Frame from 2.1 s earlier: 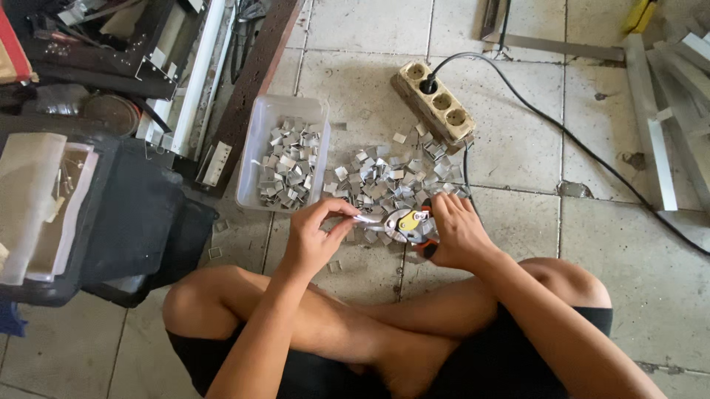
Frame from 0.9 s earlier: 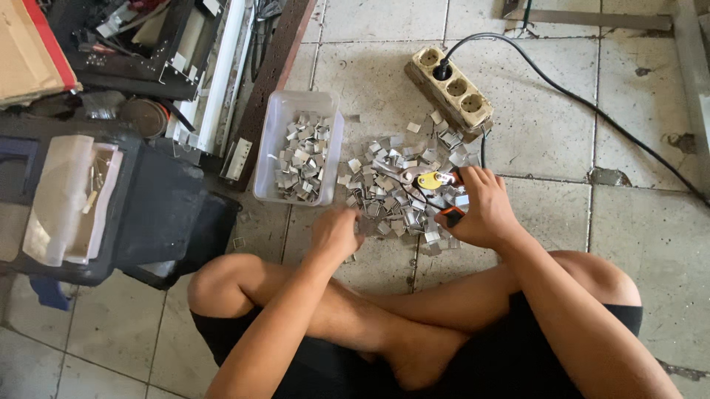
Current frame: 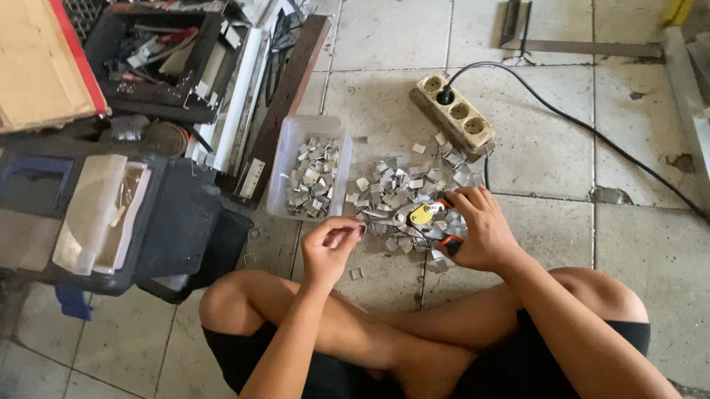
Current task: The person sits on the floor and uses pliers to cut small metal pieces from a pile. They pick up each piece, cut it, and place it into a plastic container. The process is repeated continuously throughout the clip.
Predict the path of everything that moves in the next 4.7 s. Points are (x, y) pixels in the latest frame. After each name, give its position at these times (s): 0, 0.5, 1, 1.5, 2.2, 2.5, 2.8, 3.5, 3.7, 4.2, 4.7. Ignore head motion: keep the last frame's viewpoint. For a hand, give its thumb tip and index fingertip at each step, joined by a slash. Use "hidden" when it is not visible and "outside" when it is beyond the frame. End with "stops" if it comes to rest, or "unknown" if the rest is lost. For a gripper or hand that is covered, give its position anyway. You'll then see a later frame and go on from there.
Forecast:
yellow and orange metal snips: (423, 216) (418, 231) (421, 231) (421, 229) (421, 233) (423, 220) (448, 187) (440, 189) (437, 196) (420, 225) (422, 229)
small metal piece: (362, 226) (356, 228) (354, 229) (358, 226) (357, 228) (340, 217) hidden hidden hidden hidden hidden
small metal piece: hidden hidden hidden hidden hidden hidden hidden hidden (375, 222) (360, 221) (360, 218)
left hand: (357, 232)/(356, 225) (353, 228)/(349, 227) (351, 228)/(348, 228) (352, 225)/(350, 227) (354, 227)/(352, 227) (339, 217)/(337, 215) (322, 201)/(312, 185) (375, 226)/(369, 225) (375, 228)/(379, 222) (355, 223)/(355, 218) (353, 222)/(355, 219)
right hand: (436, 247)/(444, 201) (440, 255)/(438, 213) (445, 239)/(448, 221) (448, 242)/(449, 214) (445, 248)/(447, 225) (450, 230)/(451, 219) (457, 217)/(471, 198) (454, 224)/(463, 198) (451, 229)/(457, 203) (442, 265)/(445, 215) (437, 264)/(443, 219)

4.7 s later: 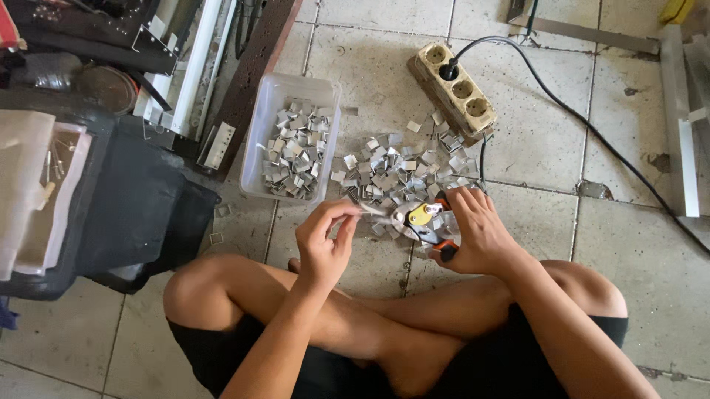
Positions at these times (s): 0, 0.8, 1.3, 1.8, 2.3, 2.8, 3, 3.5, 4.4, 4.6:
yellow and orange metal snips: (420, 217) (424, 224) (466, 176) (503, 153) (518, 140) (450, 201) (435, 223) (430, 225) stops
small metal piece: (364, 208) (370, 219) (297, 158) hidden hidden hidden hidden hidden hidden hidden
small metal piece: (351, 111) (351, 111) (351, 111) (351, 111) (357, 148) (370, 216) (365, 215) (364, 224) (366, 234) (365, 235)
left hand: (355, 212)/(359, 210) (359, 220)/(366, 220) (291, 161)/(290, 155) (370, 118)/(370, 110) (371, 128)/(371, 123) (372, 217)/(365, 211) (363, 220)/(358, 212) (360, 225)/(355, 210) (362, 235)/(358, 216) (360, 238)/(355, 211)
right hand: (434, 254)/(444, 208) (438, 265)/(450, 214) (464, 212)/(482, 190) (480, 195)/(506, 172) (484, 184)/(513, 165) (453, 230)/(468, 198) (447, 249)/(459, 218) (448, 252)/(453, 218) (451, 247)/(460, 224) (451, 237)/(457, 221)

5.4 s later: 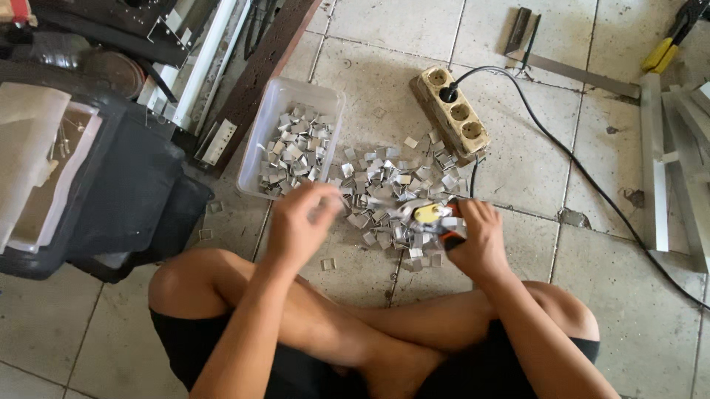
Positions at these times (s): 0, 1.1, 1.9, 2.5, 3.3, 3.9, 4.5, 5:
yellow and orange metal snips: (427, 214) (429, 206) (424, 214) (409, 228) (412, 233) (416, 240) (437, 208) (423, 214)
small metal piece: hidden (362, 225) (371, 222) (356, 222) (359, 228) (361, 238) (356, 221) (340, 213)
left hand: (336, 203)/(340, 193) (358, 237)/(354, 233) (369, 231)/(367, 222) (351, 225)/(349, 221) (355, 232)/(352, 233) (354, 240)/(356, 241) (353, 223)/(355, 215) (342, 214)/(344, 203)
right hand: (449, 233)/(454, 218) (446, 240)/(457, 210) (440, 248)/(452, 214) (420, 262)/(435, 218) (427, 255)/(438, 231) (418, 266)/(438, 230) (445, 243)/(464, 211) (442, 251)/(453, 207)

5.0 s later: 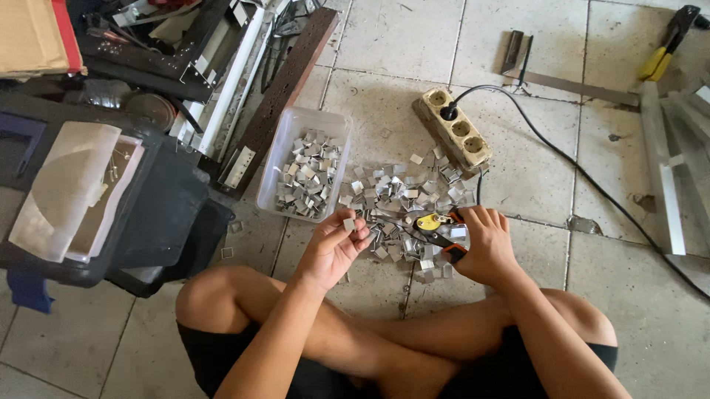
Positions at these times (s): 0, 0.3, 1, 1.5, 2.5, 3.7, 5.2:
yellow and orange metal snips: (429, 225) (431, 221) (424, 230) (423, 232) (422, 233) (459, 195) (415, 249)
small metal piece: (349, 225) (345, 227) (363, 224) (367, 230) (367, 230) hidden hidden
left hand: (351, 226)/(352, 215) (350, 225)/(351, 218) (361, 226)/(363, 212) (363, 231)/(368, 222) (362, 233)/(368, 221) (318, 205)/(314, 184) (353, 253)/(352, 227)
right hand: (450, 261)/(458, 217) (448, 258)/(459, 214) (446, 246)/(458, 214) (447, 250)/(452, 223) (436, 248)/(444, 227) (454, 225)/(472, 215) (427, 272)/(439, 227)

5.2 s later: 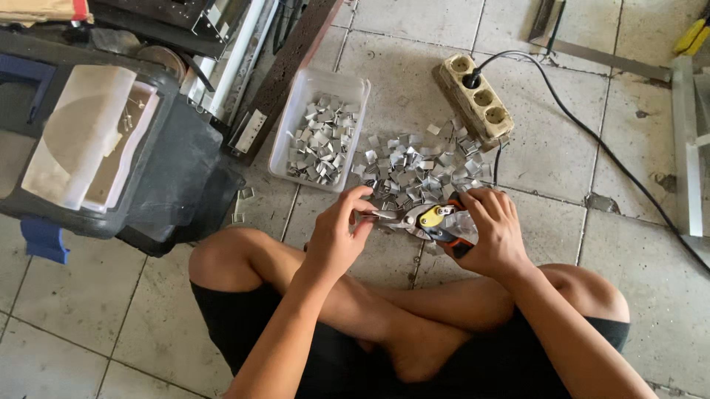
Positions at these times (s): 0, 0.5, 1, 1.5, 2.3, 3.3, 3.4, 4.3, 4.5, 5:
yellow and orange metal snips: (432, 218) (428, 218) (432, 220) (428, 218) (476, 166) (447, 204) (440, 208) (436, 219) (449, 200) (460, 181)
small metal piece: hidden hidden hidden hidden hidden (390, 211) (386, 214) (374, 213) (354, 186) hidden
left hand: (370, 218)/(371, 191) (364, 221)/(362, 178) (369, 224)/(369, 185) (365, 221)/(367, 183) (384, 229)/(385, 228) (382, 212)/(386, 207) (379, 213)/(382, 208) (371, 210)/(374, 209) (355, 191)/(351, 183) (376, 210)/(377, 208)
right hand: (443, 242)/(459, 197) (452, 229)/(461, 201) (451, 220)/(462, 209) (446, 217)/(463, 216) (472, 202)/(496, 180) (452, 236)/(471, 193) (450, 240)/(468, 197) (465, 223)/(472, 223) (472, 221)/(477, 209) (469, 213)/(487, 194)

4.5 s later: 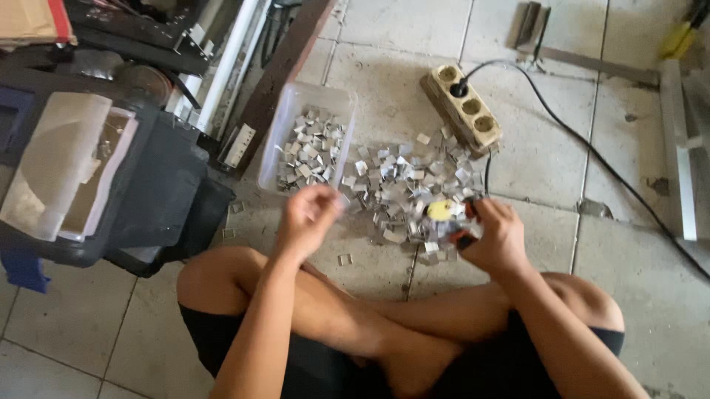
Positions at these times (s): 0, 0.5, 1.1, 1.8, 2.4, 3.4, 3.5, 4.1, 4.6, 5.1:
yellow and orange metal snips: (440, 211) (451, 192) (445, 198) (425, 223) (426, 226) (442, 192) (441, 192) (433, 207) (435, 214) (433, 216)
left hand: (344, 206)/(340, 198) (368, 223)/(369, 220) (372, 232)/(371, 229) (374, 212)/(370, 212) (372, 216)/(368, 218) (386, 246)/(372, 245) (382, 243)/(373, 246) (374, 199)/(377, 202) (373, 204)/(376, 206) (371, 204)/(375, 208)
right hand: (464, 232)/(469, 220) (461, 224)/(478, 204) (457, 233)/(472, 207) (441, 249)/(452, 228) (436, 251)/(451, 226) (456, 229)/(474, 186) (456, 228)/(475, 186) (440, 240)/(457, 197) (449, 225)/(457, 212) (444, 230)/(454, 214)

